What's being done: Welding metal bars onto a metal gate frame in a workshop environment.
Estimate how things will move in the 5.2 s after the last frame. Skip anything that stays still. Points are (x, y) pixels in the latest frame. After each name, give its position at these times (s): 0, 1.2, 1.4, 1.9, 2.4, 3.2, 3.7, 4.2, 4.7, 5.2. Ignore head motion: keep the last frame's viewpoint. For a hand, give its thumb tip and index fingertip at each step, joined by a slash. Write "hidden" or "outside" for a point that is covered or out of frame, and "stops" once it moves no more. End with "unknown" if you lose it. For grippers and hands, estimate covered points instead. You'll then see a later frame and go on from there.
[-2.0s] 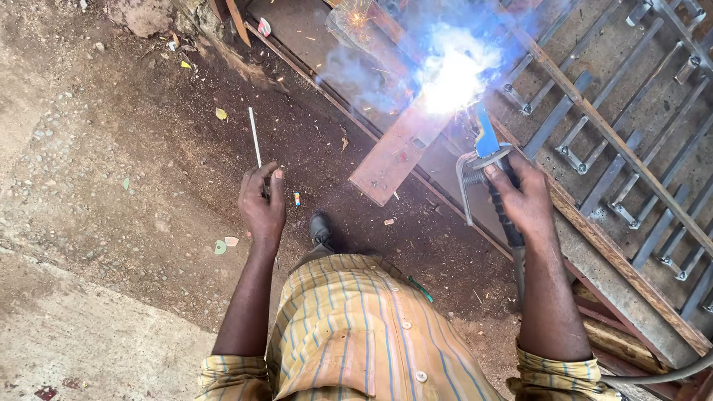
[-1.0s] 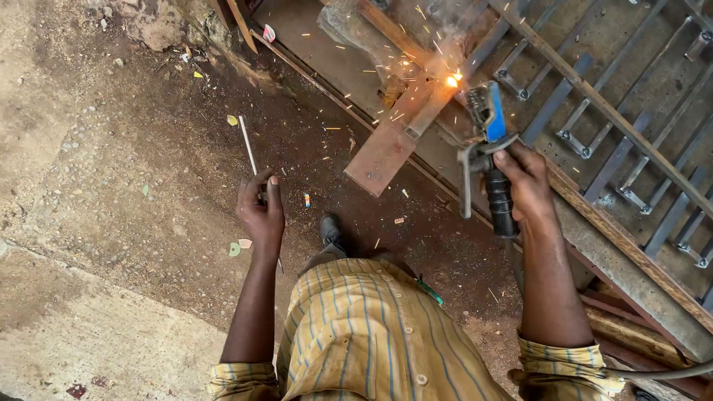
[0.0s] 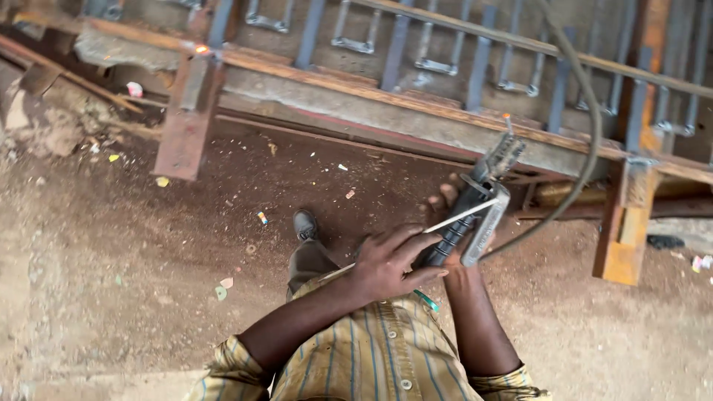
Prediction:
blue and black electrode holder: (474, 203) (591, 343) (589, 334) (540, 263) (520, 236) (505, 215) (476, 200) (491, 181) (387, 71) (363, 61)
long white welding rod: (423, 233) (494, 211) (488, 186) (511, 150) (468, 102) (420, 113) (378, 118) (402, 35) outside outside
left hand: (446, 279)/(436, 240) (491, 213)/(508, 196) (502, 191)/(515, 185) (550, 197)/(560, 188) (430, 48)/(450, 127) (376, 72)/(405, 130) (340, 89)/(379, 139) (355, 184)/(366, 157) (307, 223)/(301, 215) (281, 222)/(276, 217)
right hand: (490, 222)/(455, 178) (612, 357)/(590, 323) (595, 341)/(583, 313) (540, 294)/(518, 262) (519, 266)/(493, 241) (505, 249)/(488, 221) (477, 230)/(486, 209) (492, 202)/(470, 169) (377, 109)/(413, 64) (354, 95)/(394, 37)

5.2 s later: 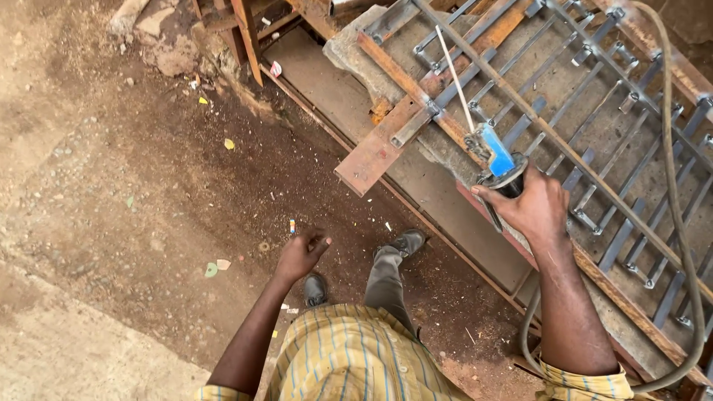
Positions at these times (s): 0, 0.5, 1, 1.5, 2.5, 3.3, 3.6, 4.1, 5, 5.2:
blue and black electrode holder: (499, 167) (496, 164) (504, 158) (524, 151) (509, 143) (527, 176) (523, 171) stops
long white welding rod: (455, 78) (449, 79) (458, 75) (471, 67) (470, 73) (487, 86) (484, 89) (484, 91) (489, 93) (489, 95)
left hand: (329, 244)/(324, 236) (333, 235)/(326, 225) (301, 259)/(293, 256) (324, 209)/(297, 185) (361, 185)/(331, 160) (366, 185)/(333, 157) stops
right hand: (480, 187)/(529, 165) (477, 185)/(522, 170) (478, 180)/(516, 182) (495, 170)/(522, 170) (482, 170)/(515, 167) (499, 197)/(532, 201) (496, 194)/(529, 196) stops

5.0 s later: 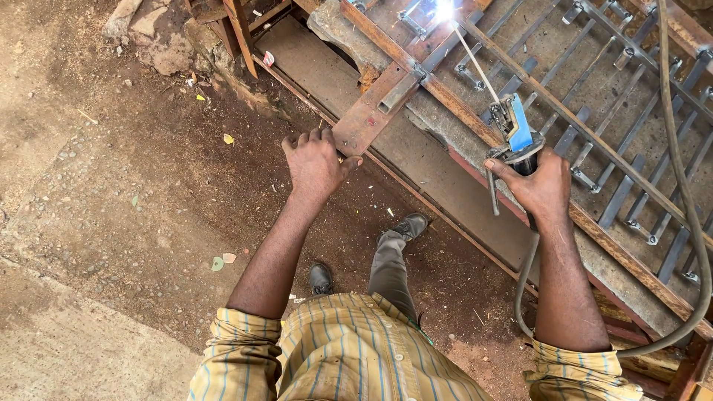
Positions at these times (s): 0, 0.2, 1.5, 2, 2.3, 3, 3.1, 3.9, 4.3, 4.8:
blue and black electrode holder: (518, 140) (518, 140) (531, 190) (534, 191) (533, 190) (539, 199) (543, 207) (543, 216) stops
long white welding rod: (476, 63) (476, 65) (498, 103) (501, 104) (500, 103) (506, 98) (515, 107) (516, 130) stops
left hand: (355, 165)/(322, 137) (355, 166)/(323, 134) (359, 162)/(329, 110) (357, 163)/(329, 112) (357, 162)/(333, 122) (360, 164)/(332, 130) stops
right hand: (489, 165)/(519, 165) (489, 165)/(521, 165) (504, 209)/(533, 216) (504, 209)/(534, 212) (505, 209)/(535, 213) (509, 215)/(534, 212) (513, 226)/(537, 227) (512, 234)/(534, 237) stops

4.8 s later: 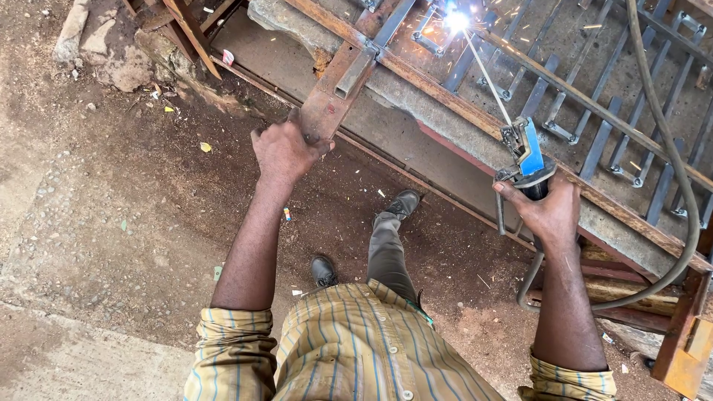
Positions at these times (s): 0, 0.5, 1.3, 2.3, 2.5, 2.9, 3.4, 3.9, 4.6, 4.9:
blue and black electrode holder: (529, 164) (530, 163) (554, 204) (550, 200) (551, 201) (550, 200) (551, 210) (565, 225) stops
long white welding rod: (487, 77) (488, 79) (521, 106) (519, 111) (520, 112) (520, 111) (520, 111) (542, 129) stops
right hand: (500, 187)/(525, 188) (499, 186)/(525, 185) (524, 224)/(558, 225) (519, 221)/(551, 218) (518, 221)/(552, 219) (518, 220)/(551, 219) (521, 226)/(552, 217) (534, 244)/(560, 245) (530, 236)/(559, 236) (529, 235)/(559, 234)

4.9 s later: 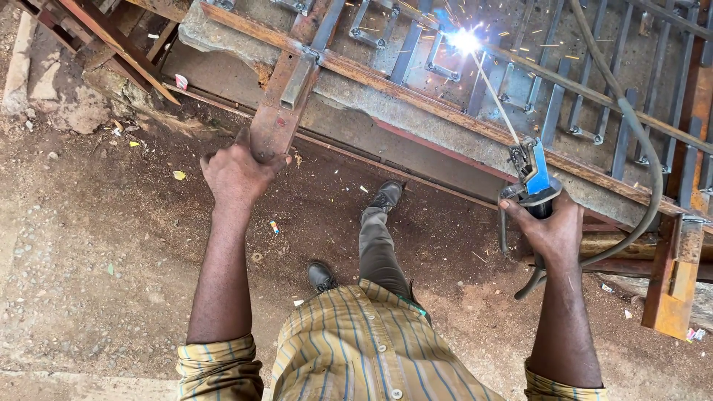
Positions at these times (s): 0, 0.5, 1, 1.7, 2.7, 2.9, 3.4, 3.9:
blue and black electrode holder: (535, 183) (536, 181) (524, 179) (574, 204) (591, 195) (594, 199) (594, 198) (556, 209)
long white welding rod: (496, 96) (497, 97) (497, 104) (544, 110) (557, 103) (561, 101) (559, 104) (524, 124)
left hand: (287, 163)/(245, 128) (287, 162)/(246, 131) (291, 159)/(254, 140) (281, 151)/(242, 137) (289, 152)/(250, 144) (291, 152)/(249, 141) (288, 154)/(246, 142) (289, 157)/(244, 144)
right hand: (503, 204)/(533, 197) (504, 205)/(536, 199) (497, 199)/(529, 188) (548, 219)/(574, 211) (575, 203)/(575, 198) (592, 198)/(590, 201) (574, 208)/(578, 199) (544, 226)/(582, 201)

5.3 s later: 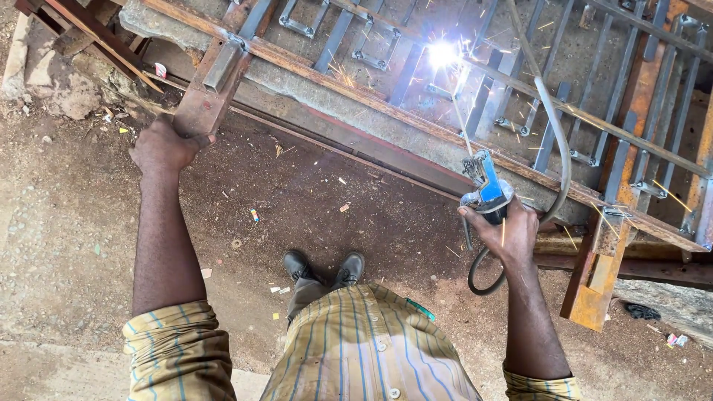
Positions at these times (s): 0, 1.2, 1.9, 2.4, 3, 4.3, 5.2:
blue and black electrode holder: (488, 192) (491, 187) (514, 204) (511, 200) (511, 198) (535, 218) (536, 214)
long white welding rod: (459, 111) (460, 106) (488, 113) (485, 116) (483, 115) (516, 127) (517, 133)
left hand: (217, 142)/(172, 129) (215, 140)/(172, 129) (212, 140)/(174, 128) (213, 141)/(176, 131) (214, 141)/(176, 133) (214, 145)/(170, 132) (211, 122)/(163, 93)
right hand: (463, 210)/(495, 199) (469, 204)/(499, 201) (489, 221)/(514, 218) (485, 217)/(510, 214) (484, 215)/(511, 215) (508, 232)/(529, 224) (508, 229)/(531, 221)

